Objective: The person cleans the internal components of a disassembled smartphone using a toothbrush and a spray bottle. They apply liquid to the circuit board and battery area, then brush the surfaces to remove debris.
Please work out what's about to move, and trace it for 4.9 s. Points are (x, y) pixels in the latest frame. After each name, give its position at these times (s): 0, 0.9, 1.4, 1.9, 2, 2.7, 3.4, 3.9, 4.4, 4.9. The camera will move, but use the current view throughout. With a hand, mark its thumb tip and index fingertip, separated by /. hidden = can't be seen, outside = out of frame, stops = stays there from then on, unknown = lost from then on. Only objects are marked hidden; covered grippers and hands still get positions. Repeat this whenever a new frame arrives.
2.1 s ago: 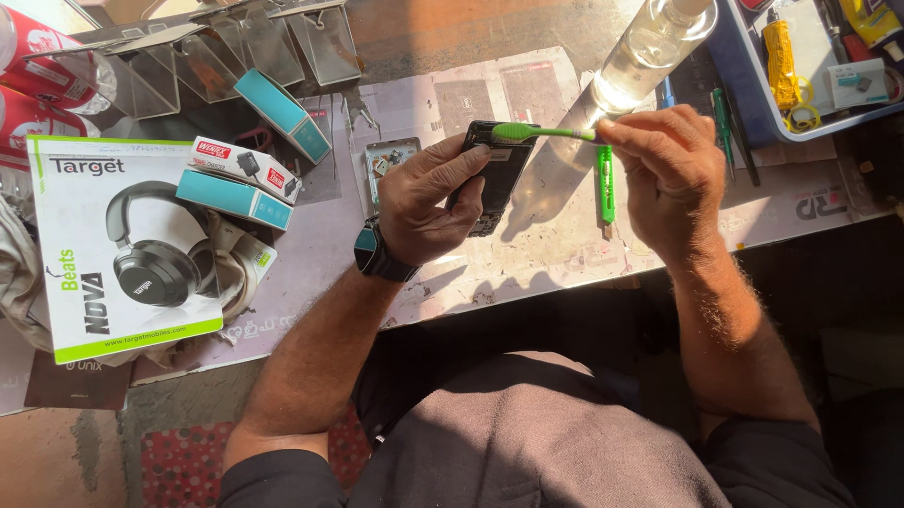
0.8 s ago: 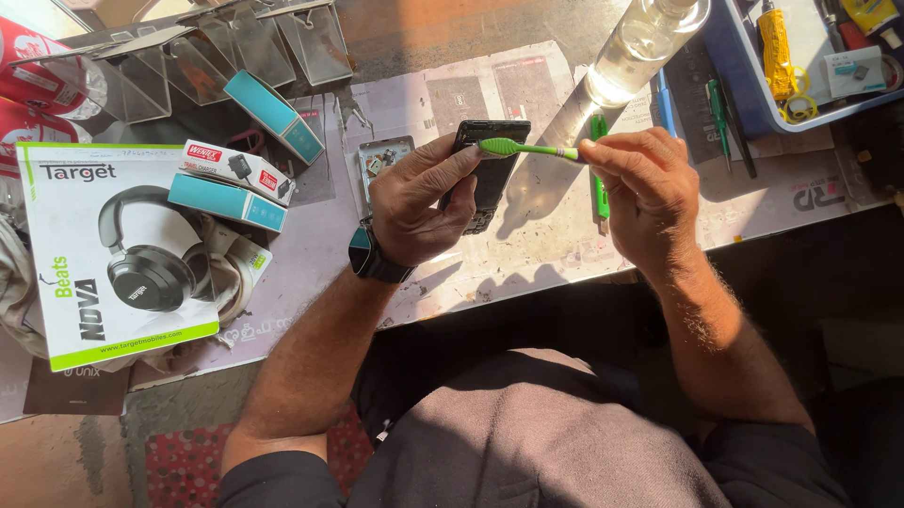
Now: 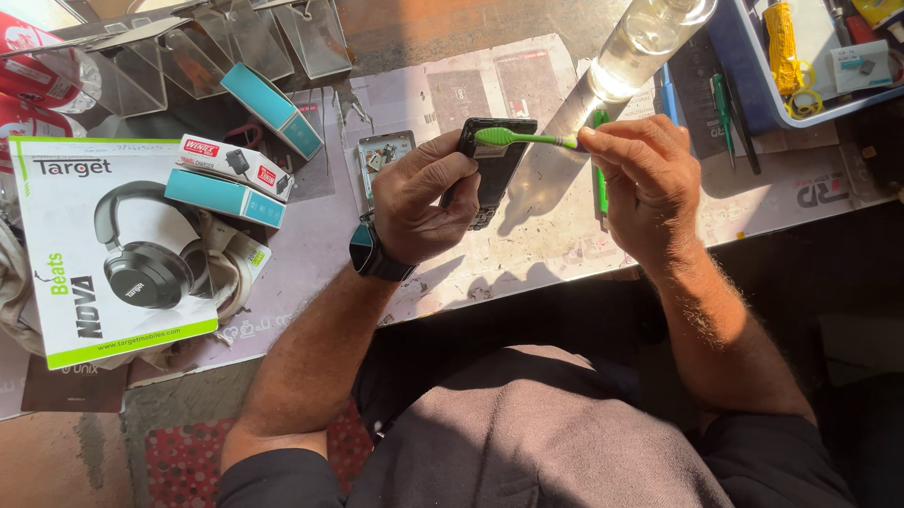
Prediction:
green and purple toothbrush: (578, 143) (596, 135) (577, 145) (581, 142) (594, 134) (620, 143) (682, 207) (659, 227) (536, 231) (570, 213)
opened black smartphone body: (489, 171) (488, 171) (493, 170) (493, 171) (492, 171) (486, 169) (504, 198) (509, 189) stops
left hand: (479, 168)/(479, 161) (478, 169)/(473, 163) (481, 168)/(476, 163) (482, 170)/(475, 165) (483, 170)/(475, 164) (472, 164)/(455, 125) (525, 178)/(544, 199) (522, 165)/(544, 159) (369, 217)/(374, 196) (392, 206)/(387, 201)
right hand: (591, 144)/(588, 134) (600, 142)/(592, 134) (596, 140)/(587, 132) (595, 145)/(590, 135) (595, 143)/(591, 133) (630, 146)/(621, 134) (679, 213)/(690, 205) (653, 237)/(663, 219) (544, 244)/(538, 226) (568, 224)/(568, 202)

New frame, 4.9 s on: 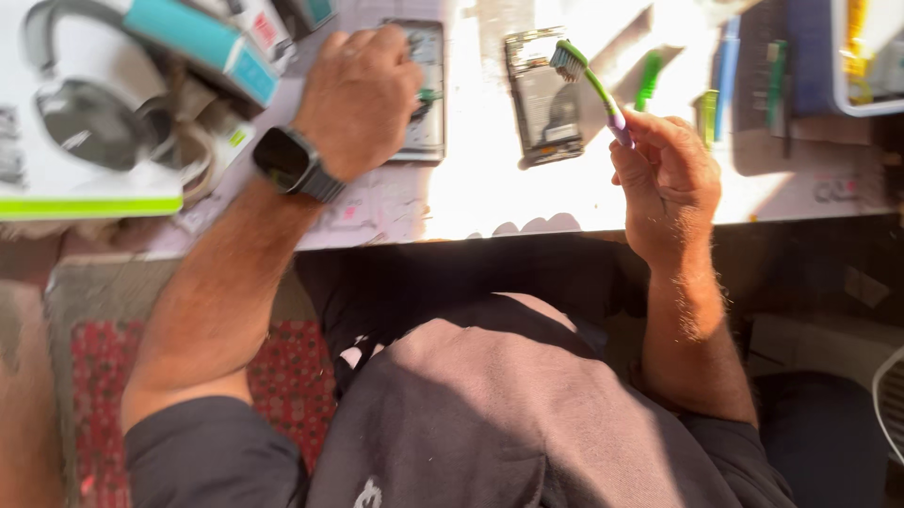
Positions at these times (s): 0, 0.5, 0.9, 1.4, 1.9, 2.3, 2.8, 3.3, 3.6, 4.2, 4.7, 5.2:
green and purple toothbrush: (621, 130) (827, 70) (833, 16) (814, 10) outside (798, 59) (559, 178) (554, 173) (550, 170) (558, 126) (536, 145) (601, 88)
small green circuit board: (424, 96) (424, 96) (424, 96) (424, 96) (424, 96) (424, 96) (424, 96) (435, 92) (434, 92) (472, 79) (468, 75) (486, 91)
left hand: (413, 92)/(408, 85) outside outside outside outside outside (411, 105)/(401, 72) (427, 100)/(426, 80) (427, 86)/(421, 81) (453, 68)/(460, 81) (443, 68)/(452, 81) (468, 87)/(469, 99)
right hand: (614, 144)/(624, 116) (776, 109)/(828, 72) (780, 54)/(831, 14) (764, 54)/(812, 7) (762, 39)/outside (786, 95)/(790, 42) (579, 197)/(555, 165) (568, 191)/(551, 158) (565, 187)/(549, 155) (557, 153)/(554, 119) (559, 151)/(548, 128) (592, 121)/(598, 88)

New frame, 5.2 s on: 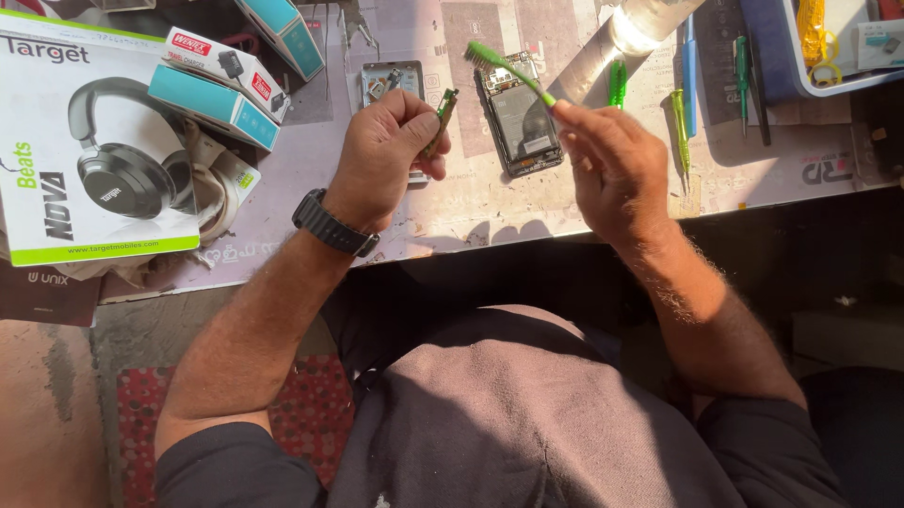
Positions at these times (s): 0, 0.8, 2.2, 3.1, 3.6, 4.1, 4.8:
green and purple toothbrush: (555, 106) (545, 62) (547, 155) (539, 166) (565, 135) (550, 144) (548, 154)
small green circuit board: (439, 121) (485, 70) (449, 118) (459, 122) (461, 130) (470, 128) (465, 120)
left hand: (434, 117)/(436, 127) (470, 106)/(481, 82) (459, 119)/(456, 144) (461, 126)/(462, 149) (460, 131)/(468, 151) (464, 132)/(473, 148) (457, 125)/(463, 144)
right hand: (553, 136)/(552, 106) (502, 101)/(503, 100) (565, 161)/(539, 144) (561, 166)/(539, 154) (570, 147)/(553, 135) (573, 143)/(556, 122) (566, 159)/(543, 149)

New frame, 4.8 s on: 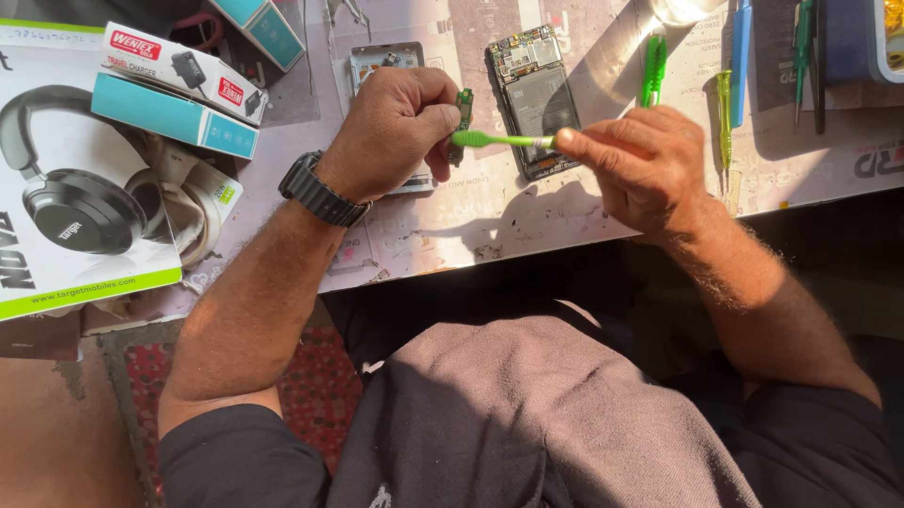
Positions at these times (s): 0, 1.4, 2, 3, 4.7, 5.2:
green and purple toothbrush: (557, 143) (547, 189) (547, 189) (547, 189) (547, 189) (596, 156)
small green circuit board: (460, 126) (470, 58) outside (496, 64) (468, 33) (479, 33)
clear spray bottle: (688, 8) outside outside (586, 185) outside outside
left hand: (455, 111)/(461, 133) (460, 49)/(472, 53) outside (485, 42)/(472, 61) (460, 21)/(452, 34) (469, 10)/(466, 16)
right hand: (576, 147)/(551, 140) outside outside (537, 199)/(557, 83) (616, 101)/(646, 68) (608, 171)/(618, 148)

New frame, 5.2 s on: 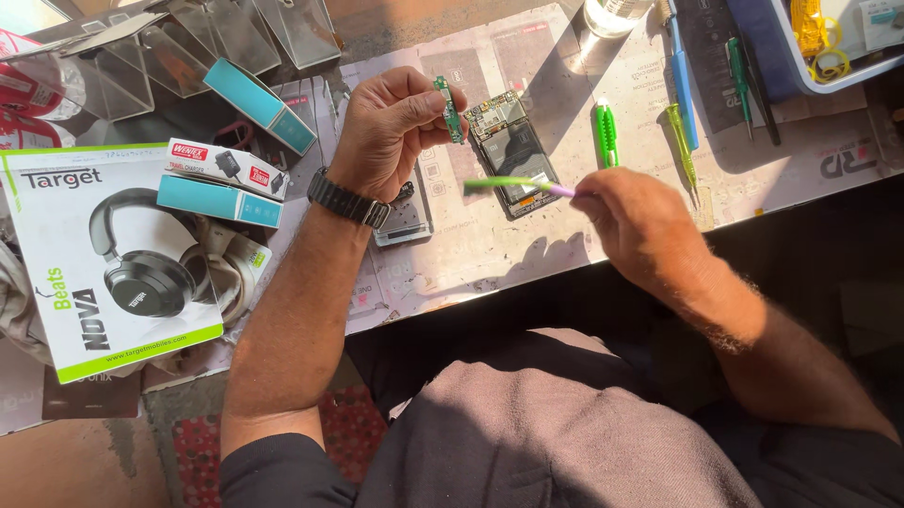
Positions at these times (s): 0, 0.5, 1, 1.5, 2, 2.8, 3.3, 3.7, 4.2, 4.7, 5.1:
green and purple toothbrush: (565, 192) (548, 130) (559, 133) (519, 167) (526, 139) (505, 114) (495, 120) (525, 81) (516, 98) (508, 109) (514, 90)
small green circuit board: (449, 110) (455, 127) (434, 128) (428, 122) (425, 125) (424, 117) (428, 121) (423, 130) (416, 133) (417, 127) (412, 124)
left hand: (439, 95)/(438, 100) (447, 107)/(452, 112) (430, 104)/(431, 110) (425, 96)/(423, 112) (423, 100)/(421, 114) (418, 96)/(415, 111) (420, 100)/(447, 97) (414, 91)/(444, 100) (380, 63)/(436, 101) (379, 61)/(432, 96) (370, 55)/(427, 90)
right hand: (577, 203)/(581, 184) (553, 156)/(547, 127) (558, 156)/(555, 137) (536, 170)/(529, 150) (528, 159)/(519, 145) (520, 104)/(519, 104) (514, 109)/(513, 110) (518, 97)/(517, 97) (516, 116)/(509, 111) (520, 112)/(512, 104) (514, 109)/(505, 103)

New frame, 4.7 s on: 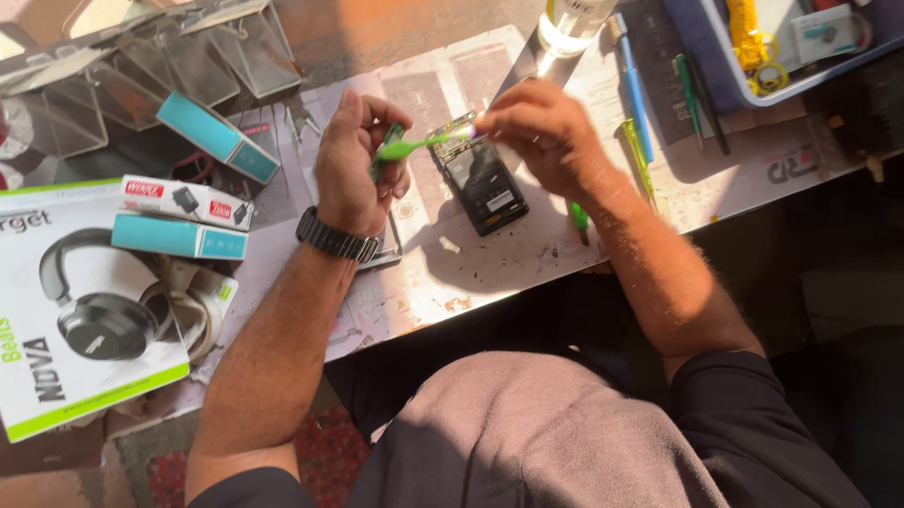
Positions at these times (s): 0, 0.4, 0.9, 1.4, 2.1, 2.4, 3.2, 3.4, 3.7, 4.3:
green and purple toothbrush: (473, 131) (477, 114) (481, 105) (476, 120) (460, 147) (457, 140) (471, 133) (488, 118) (478, 140) (474, 139)
left hand: (344, 92)/(399, 123) (335, 87)/(393, 117) (334, 89)/(399, 119) (332, 90)/(400, 118) (312, 95)/(401, 123) (313, 97)/(404, 125) (367, 101)/(395, 125) (378, 109)/(408, 131) stops

